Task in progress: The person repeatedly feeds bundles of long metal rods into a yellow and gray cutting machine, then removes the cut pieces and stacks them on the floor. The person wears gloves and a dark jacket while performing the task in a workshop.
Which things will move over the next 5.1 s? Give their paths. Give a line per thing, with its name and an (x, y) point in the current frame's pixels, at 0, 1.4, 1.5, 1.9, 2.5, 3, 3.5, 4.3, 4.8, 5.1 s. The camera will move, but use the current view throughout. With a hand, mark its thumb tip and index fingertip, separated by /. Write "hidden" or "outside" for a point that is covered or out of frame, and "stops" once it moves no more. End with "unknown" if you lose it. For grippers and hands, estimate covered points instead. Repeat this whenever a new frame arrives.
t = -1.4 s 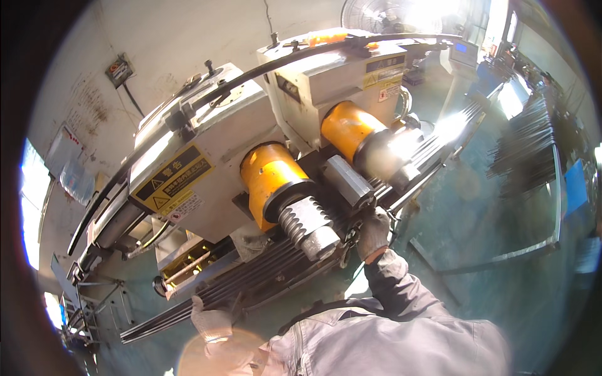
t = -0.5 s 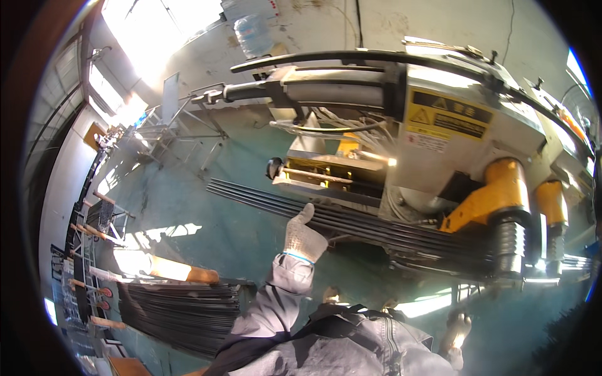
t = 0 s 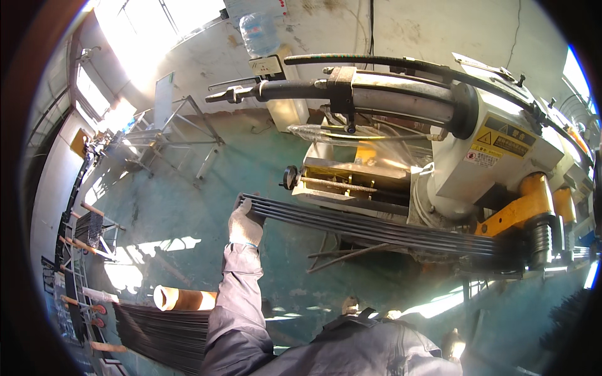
bundle of long metal rods: (508, 250) (484, 264) (484, 264) (484, 264) (525, 246) (532, 253) stops
left hand: (243, 199)/(247, 193) (382, 275)/(384, 267) (384, 274)/(385, 267) (394, 275)/(397, 268) (386, 224)/(401, 215) (493, 123)/(470, 109) (593, 146)/(585, 124) unknown
right hand: (455, 328)/(448, 335) (472, 304)/(471, 302) (470, 311)/(469, 308) (515, 298)/(510, 297) (551, 251)/(543, 248) (550, 242)/(547, 239) (550, 240)/(547, 234) stops

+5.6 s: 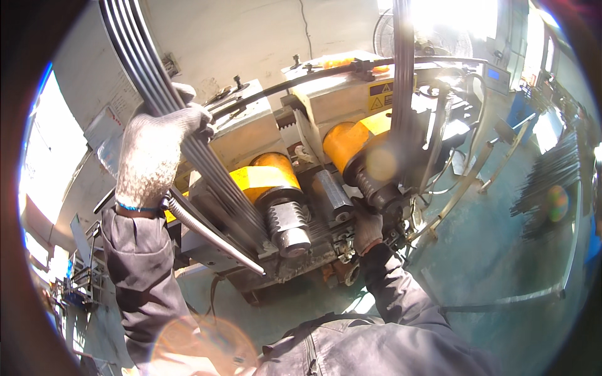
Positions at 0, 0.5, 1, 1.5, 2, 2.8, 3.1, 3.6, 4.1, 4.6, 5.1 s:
bundle of long metal rods: (331, 231) (330, 231) (331, 232) (348, 225) (308, 333) hidden hidden hidden hidden hidden hidden
left hand: (193, 111)/(190, 95) (196, 119)/(190, 104) (192, 119)/(186, 106) (165, 164)/(164, 158) outside unknown
right hand: (354, 206)/(351, 196) (351, 213)/(351, 199) (355, 214)/(350, 197) (365, 217)/(361, 209) (229, 327)/(211, 317) unknown

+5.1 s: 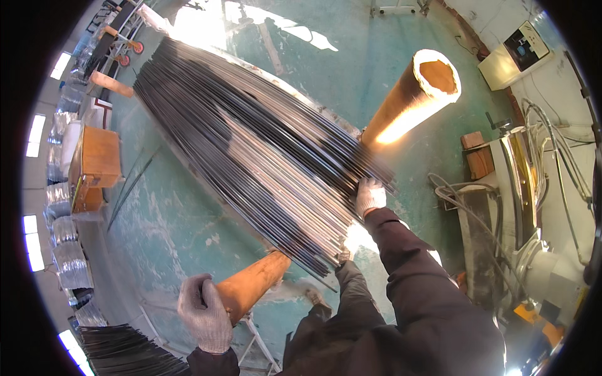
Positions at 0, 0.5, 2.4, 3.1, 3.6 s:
bundle of long metal rods: hidden (269, 120) (492, 374) (524, 364) (524, 365)
left hand: (205, 285)/(208, 281) (207, 287)/(208, 282) (516, 347)/(519, 343) (558, 263)/(554, 265) (561, 275)/(558, 275)
right hand: (359, 193)/(363, 184) (358, 193)/(364, 187) (476, 374)/(481, 368) (517, 371)/(519, 368) (513, 352)/(514, 353)

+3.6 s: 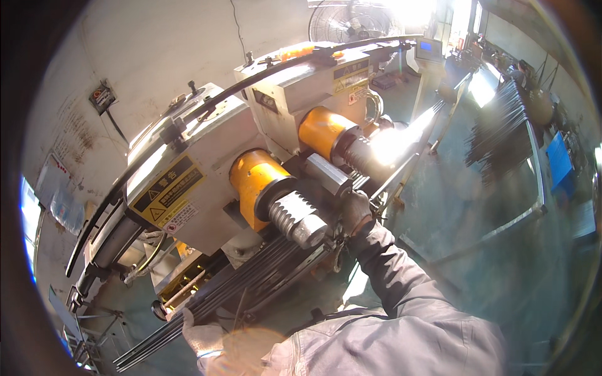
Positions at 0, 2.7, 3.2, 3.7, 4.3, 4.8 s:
bundle of long metal rods: (334, 202) (258, 256) (293, 238) (293, 238) (328, 209) (332, 210)
left hand: (182, 310)/(190, 299) (132, 368)/(137, 359) (239, 330)/(234, 328) (212, 326)/(213, 316) (172, 336)/(174, 315) (117, 311)/(122, 303)
right hand: (337, 210)/(338, 202) (363, 293)/(367, 298) (370, 260)/(372, 262) (366, 261)/(367, 261) (358, 188)/(347, 192) (349, 177)/(342, 178)

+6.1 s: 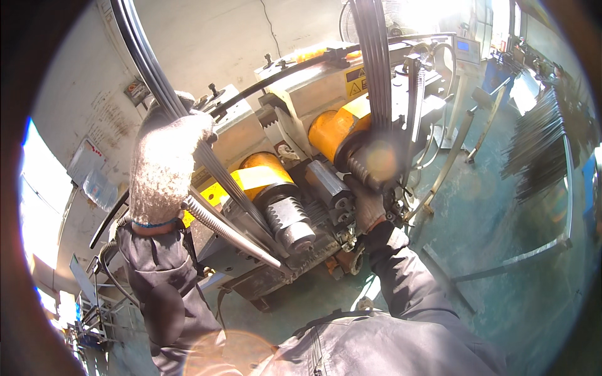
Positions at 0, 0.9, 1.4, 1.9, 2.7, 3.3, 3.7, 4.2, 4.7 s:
bundle of long metal rods: (331, 224) (330, 224) (332, 219) (336, 220) (339, 216) (419, 267) (494, 321) (565, 242) hidden
left hand: (199, 124)/(194, 107) (199, 121)/(191, 106) (162, 96)/(159, 87) (169, 121)/(161, 111) (161, 122)/(159, 112) (224, 331)/(216, 317) (395, 338)/(402, 333) (450, 320)/(449, 314) (433, 357)/(425, 355)
right hand: (348, 182)/(347, 178) (349, 185)/(345, 183) (350, 191)/(347, 181) (349, 198)/(343, 185) (341, 199)/(341, 190) (422, 239)/(419, 239) (543, 264)/(546, 258) (574, 213)/(573, 210) (532, 236)/(533, 230)

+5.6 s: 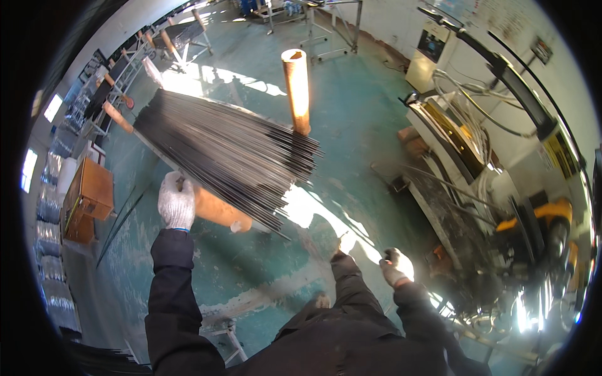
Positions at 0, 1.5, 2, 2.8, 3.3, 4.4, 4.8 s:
bundle of long metal rods: hidden (235, 124) (235, 128) (291, 194) (452, 260) (538, 264) (532, 269)
left hand: (186, 181)/(180, 175) (188, 177)/(187, 174) (192, 171)/(190, 171) (307, 188)/(308, 190) (450, 178)/(452, 180) (494, 145)/(493, 150) (483, 130)/(487, 135)
right hand: (382, 261)/(388, 253) (297, 148)/(302, 148) (288, 164)/(295, 173) (433, 341)/(438, 341) (480, 346)/(481, 340) (537, 272)/(538, 272) (525, 274)/(527, 274)

